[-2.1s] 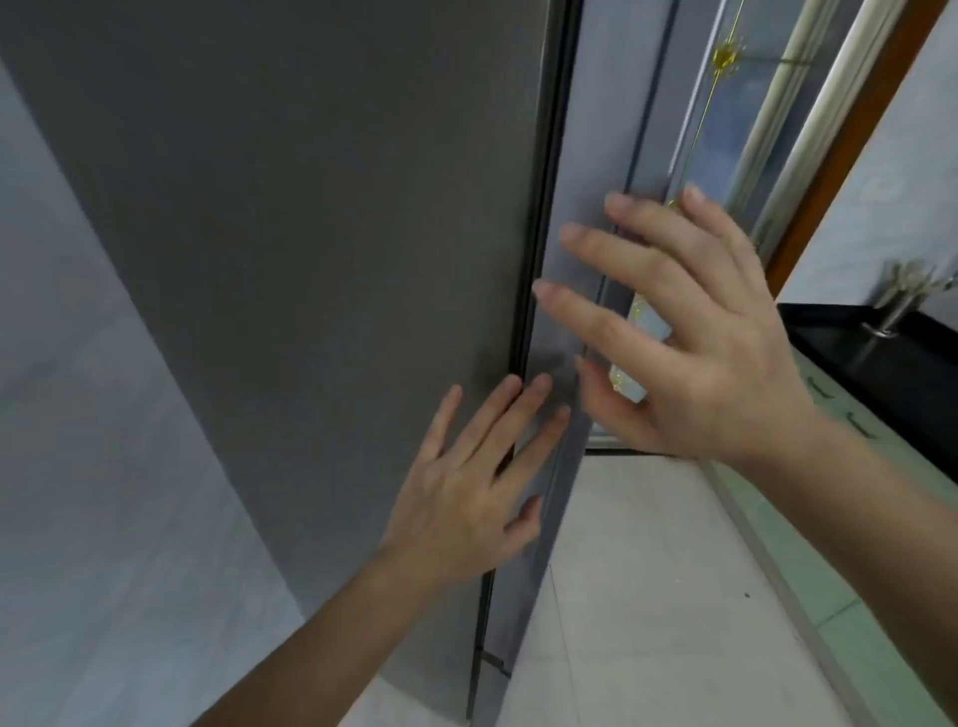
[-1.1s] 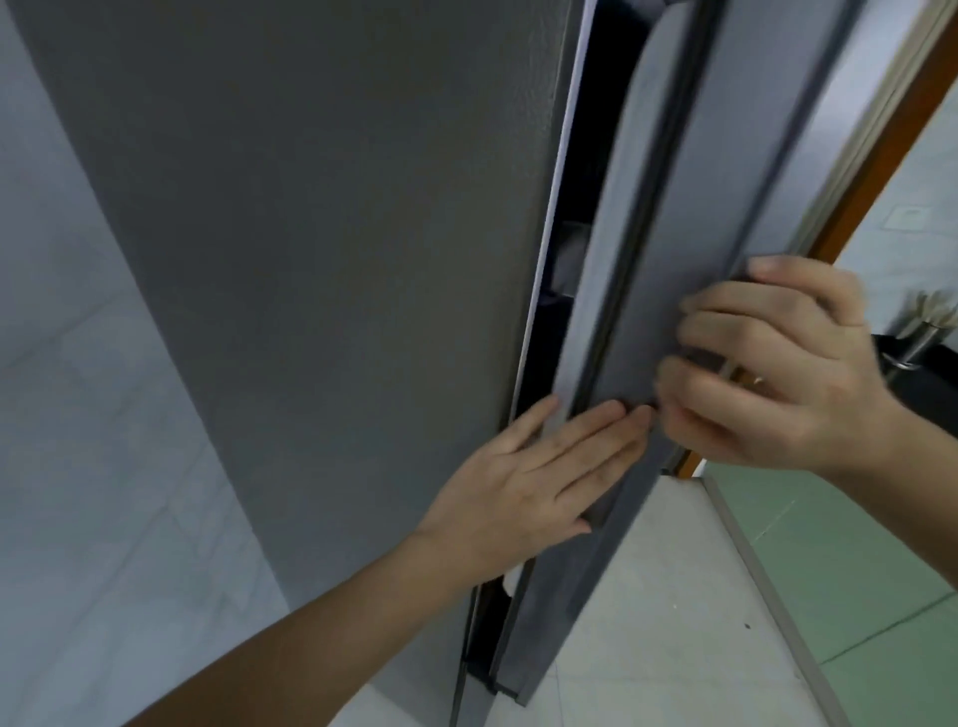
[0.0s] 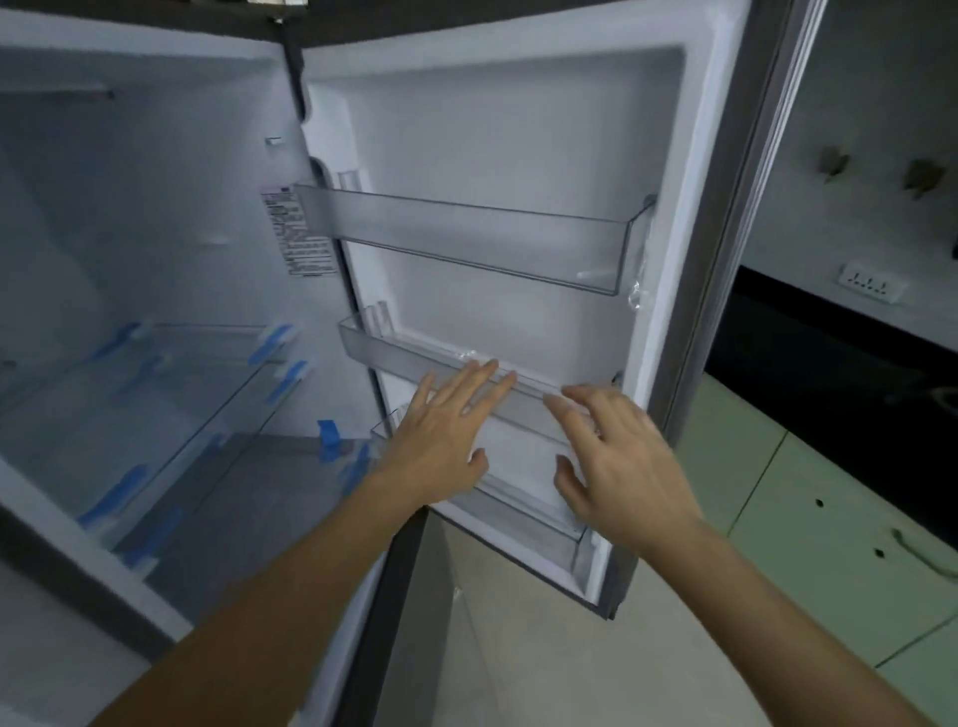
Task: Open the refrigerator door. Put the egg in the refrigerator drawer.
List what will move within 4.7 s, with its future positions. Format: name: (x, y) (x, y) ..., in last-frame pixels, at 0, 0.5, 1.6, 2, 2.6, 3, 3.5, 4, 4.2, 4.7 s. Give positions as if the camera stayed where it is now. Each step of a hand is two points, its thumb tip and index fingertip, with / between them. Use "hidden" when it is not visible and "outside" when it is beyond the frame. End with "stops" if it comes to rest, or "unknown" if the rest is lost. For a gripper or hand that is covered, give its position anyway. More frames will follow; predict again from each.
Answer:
left hand: (480, 452)/(507, 372) (484, 386)/(499, 327) (585, 355)/(596, 318) (787, 491)/(806, 455) outside outside outside unknown
right hand: (573, 458)/(562, 402) (565, 377)/(561, 324) (639, 336)/(641, 305) (856, 538)/(886, 506) outside outside outside unknown

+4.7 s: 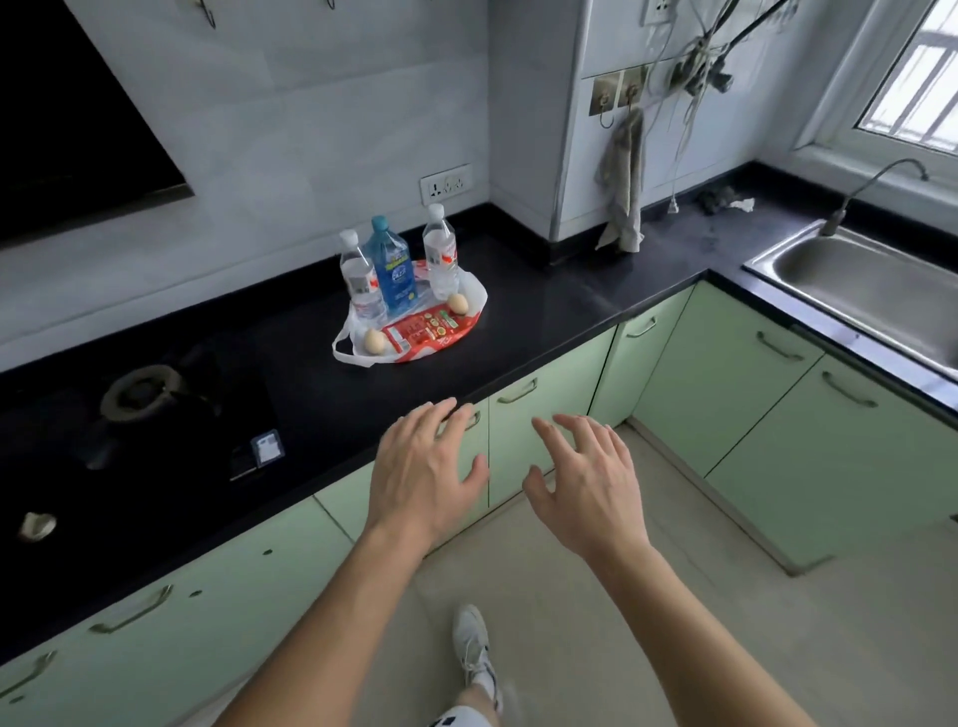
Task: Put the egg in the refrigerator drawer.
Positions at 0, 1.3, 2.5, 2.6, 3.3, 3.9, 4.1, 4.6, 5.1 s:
light brown egg: (374, 342) (374, 342) (372, 339) (371, 339) (402, 246) (379, 246) (358, 260) (364, 405) (418, 670)
light brown egg: (458, 303) (458, 303) (449, 304) (449, 304) (442, 240) (424, 228) (398, 231) (364, 353) (359, 558)
left hand: (479, 456)/(463, 412) (410, 301)/(392, 293) (390, 337)/(367, 334) (388, 338)/(367, 335) (421, 240)/(410, 241) (398, 234)/(391, 238) (377, 249)/(370, 249) (362, 375)/(361, 384) (390, 625)/(397, 643)
right hand: (538, 471)/(545, 431) (479, 277)/(474, 259) (437, 309)/(453, 303) (437, 308)/(451, 302) (427, 248)/(432, 246) (405, 240)/(409, 237) (379, 241)/(385, 246) (359, 382)/(365, 376) (378, 596)/(372, 585)

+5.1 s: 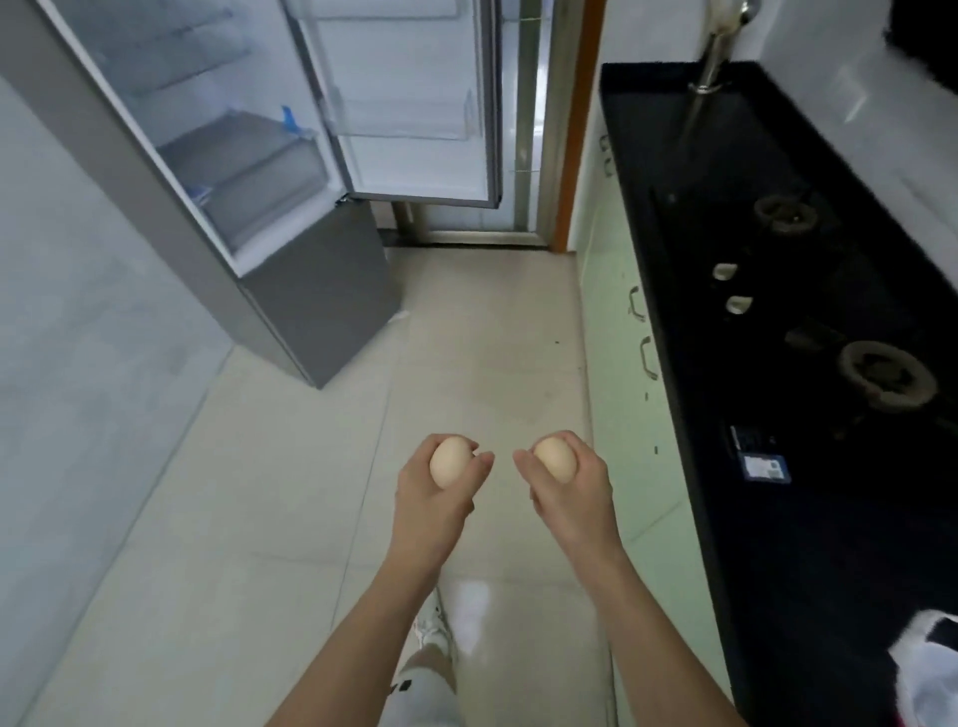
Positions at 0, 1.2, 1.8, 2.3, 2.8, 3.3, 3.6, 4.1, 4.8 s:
light brown egg: (451, 460) (254, 226) (265, 150) (225, 123) (201, 110) (209, 133) (217, 143) (228, 157) (230, 158)
light brown egg: (555, 459) (325, 229) (325, 156) (272, 116) (250, 116) (253, 125) (255, 137) (261, 151) (263, 154)
left hand: (488, 453)/(475, 454) (278, 222)/(273, 227) (281, 150)/(277, 156) (241, 122)/(236, 126) (215, 106)/(213, 118) (220, 138)/(209, 139) (230, 143)/(213, 151) (242, 159)/(226, 166) (245, 159)/(227, 166)
right hand: (515, 456)/(534, 466) (300, 230)/(315, 238) (304, 159)/(316, 164) (254, 117)/(268, 127) (235, 124)/(240, 121) (244, 130)/(248, 127) (246, 142)/(252, 134) (253, 154)/(260, 145) (257, 160)/(263, 150)

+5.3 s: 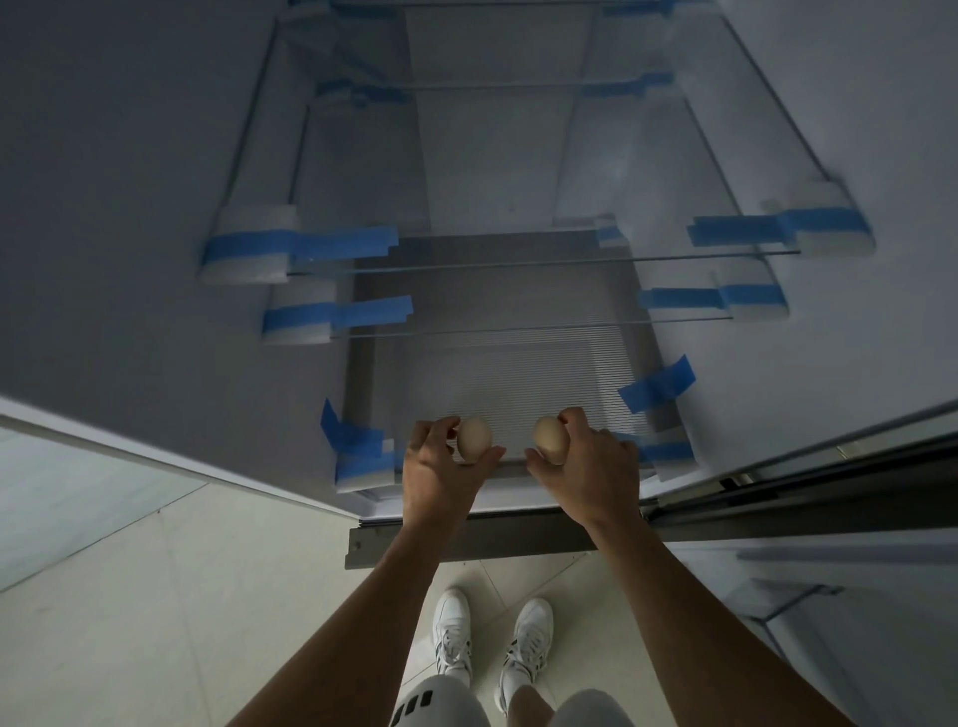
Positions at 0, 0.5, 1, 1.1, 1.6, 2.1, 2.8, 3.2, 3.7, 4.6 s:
light brown egg: (473, 438) (513, 444) (513, 444) (513, 444) (513, 444) (513, 444) (513, 444) (513, 444) (513, 444) (515, 418)
clear-fronted refrigerator drawer: (501, 390) (501, 390) (501, 390) (501, 390) (501, 390) (515, 457) (527, 562) (519, 567) stops
left hand: (502, 455)/(461, 424) (443, 509)/(419, 475) (443, 479)/(445, 438) (442, 480)/(446, 439) (438, 478)/(445, 441) (440, 481)/(446, 442) (440, 479)/(447, 438) (440, 476)/(447, 435) (480, 470)/(460, 436) (520, 441)/(514, 409)
right hand: (526, 451)/(561, 425) (559, 489)/(583, 465) (560, 507)/(536, 510) (562, 496)/(531, 499) (561, 481)/(525, 475) (566, 530)/(532, 519) (596, 683)/(551, 657) (604, 690)/(565, 677) (614, 626)/(631, 588) (533, 431)/(565, 426)

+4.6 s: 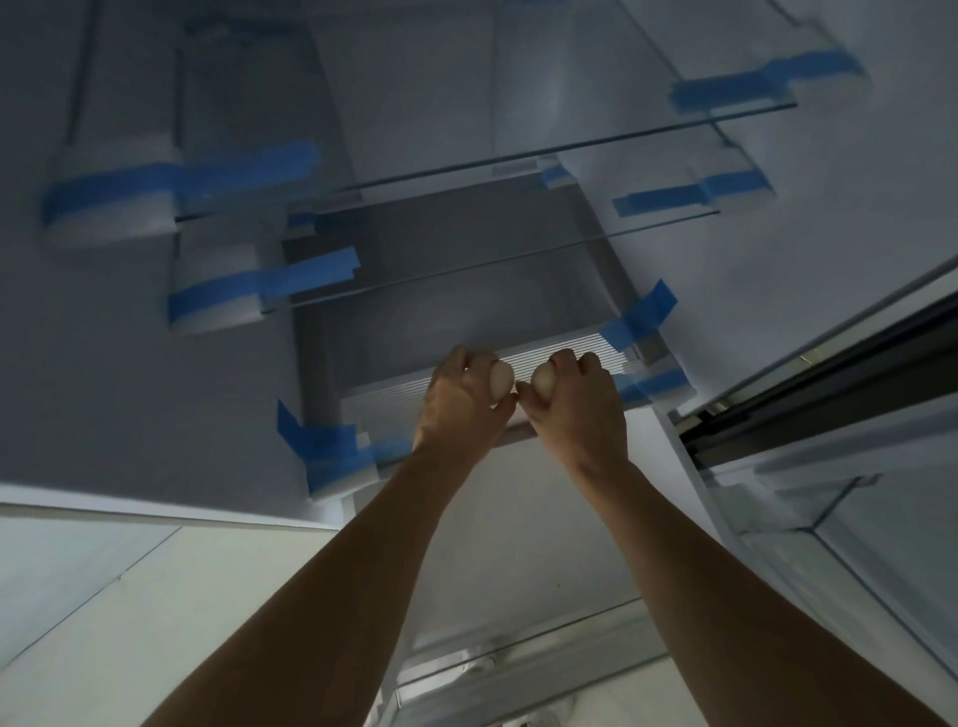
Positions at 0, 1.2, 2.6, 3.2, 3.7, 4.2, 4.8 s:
light brown egg: (497, 379) (470, 562) (471, 542) (516, 567) stops
light brown egg: (546, 381) (569, 523) (535, 525) (576, 582) stops
clear-fronted refrigerator drawer: (531, 540) (531, 540) (531, 540) (531, 540) (531, 540) (532, 533) (522, 501)
left hand: (507, 403)/(494, 371) (504, 573)/(472, 548) (501, 558)/(460, 520) (516, 627)/(474, 560) (556, 713)/(496, 602) (563, 708)/(496, 601) (541, 639)/(487, 549)
right hand: (519, 390)/(552, 378) (540, 542)/(558, 514) (521, 550)/(535, 504) (570, 586)/(570, 531) (594, 696)/(588, 590) (617, 678)/(617, 557) (604, 611)/(603, 520)

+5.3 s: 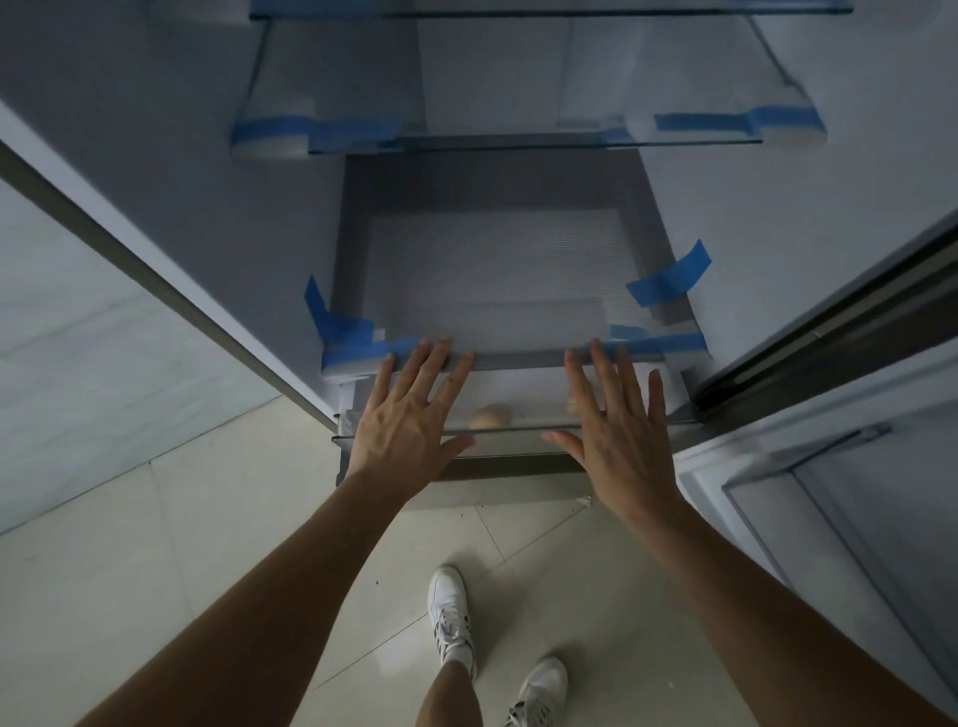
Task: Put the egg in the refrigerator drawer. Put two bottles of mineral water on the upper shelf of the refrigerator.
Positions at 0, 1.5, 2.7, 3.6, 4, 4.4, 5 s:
clear-fronted refrigerator drawer: (512, 375) (516, 304) (516, 304) hidden hidden hidden hidden
left hand: (480, 436)/(463, 351) (512, 343)/(500, 257) outside unknown
right hand: (546, 436)/(579, 358) (545, 349)/(576, 261) outside unknown

